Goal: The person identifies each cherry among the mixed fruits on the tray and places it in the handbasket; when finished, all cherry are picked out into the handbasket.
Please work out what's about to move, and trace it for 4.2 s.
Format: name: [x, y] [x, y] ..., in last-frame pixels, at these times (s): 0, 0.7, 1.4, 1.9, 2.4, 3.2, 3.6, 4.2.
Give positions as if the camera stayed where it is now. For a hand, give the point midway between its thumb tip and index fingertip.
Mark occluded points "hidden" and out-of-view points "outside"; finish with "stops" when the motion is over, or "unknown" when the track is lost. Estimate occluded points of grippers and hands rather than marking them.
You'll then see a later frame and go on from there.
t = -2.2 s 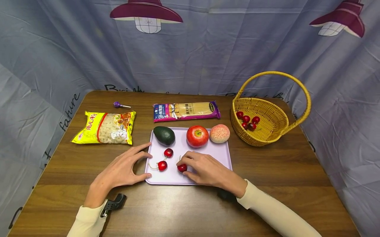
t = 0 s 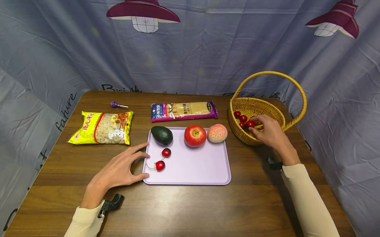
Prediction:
right hand: [255, 125] [254, 127] [253, 128] [250, 122] [226, 128] [187, 152] [174, 156] [169, 157]

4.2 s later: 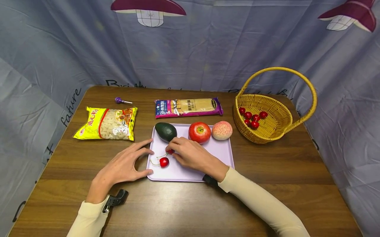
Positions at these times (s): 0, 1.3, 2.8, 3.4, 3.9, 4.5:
dark red cherry: [170, 150] [211, 133] [254, 122] [255, 124] hidden hidden
right hand: [173, 154] [213, 135] [258, 122] [258, 124] [257, 121] [226, 128]

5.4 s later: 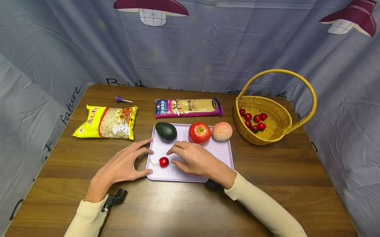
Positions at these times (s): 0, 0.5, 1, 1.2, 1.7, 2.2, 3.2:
red cherry: [164, 162] [164, 163] [166, 164] [171, 161] [199, 144] [239, 125] [256, 123]
right hand: [174, 160] [167, 166] [170, 167] [175, 165] [203, 148] [244, 128] [260, 123]

